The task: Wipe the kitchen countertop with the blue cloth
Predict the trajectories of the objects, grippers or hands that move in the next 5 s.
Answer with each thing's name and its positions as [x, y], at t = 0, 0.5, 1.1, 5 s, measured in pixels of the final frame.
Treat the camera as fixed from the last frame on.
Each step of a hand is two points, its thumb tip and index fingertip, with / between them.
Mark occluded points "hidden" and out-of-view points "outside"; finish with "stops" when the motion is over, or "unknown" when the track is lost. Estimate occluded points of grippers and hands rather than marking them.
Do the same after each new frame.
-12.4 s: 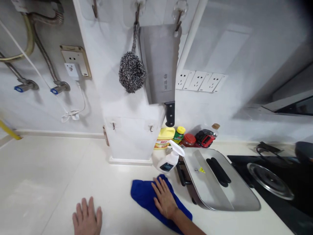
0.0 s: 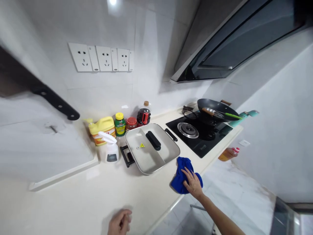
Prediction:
blue cloth: [185, 176] [164, 202] outside outside
left hand: [128, 213]/[131, 215] outside outside [5, 185]/[8, 178]
right hand: [186, 180]/[182, 171] [165, 206]/[163, 193] outside/[100, 234] unknown

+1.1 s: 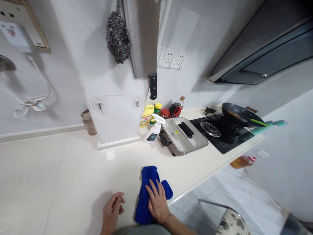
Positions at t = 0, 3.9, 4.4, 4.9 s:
blue cloth: [150, 194] [68, 147] [72, 168] [47, 198]
left hand: [121, 198]/[123, 196] [77, 141]/[77, 136] [81, 165]/[85, 159] [48, 197]/[58, 189]

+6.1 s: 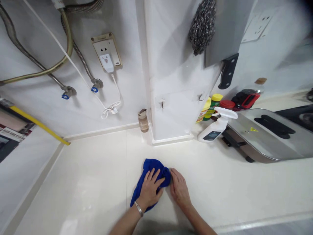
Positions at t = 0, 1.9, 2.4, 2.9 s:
blue cloth: [151, 182] [256, 182] [283, 181] [312, 181]
left hand: [162, 189]/[166, 178] [271, 191]/[271, 179] unknown

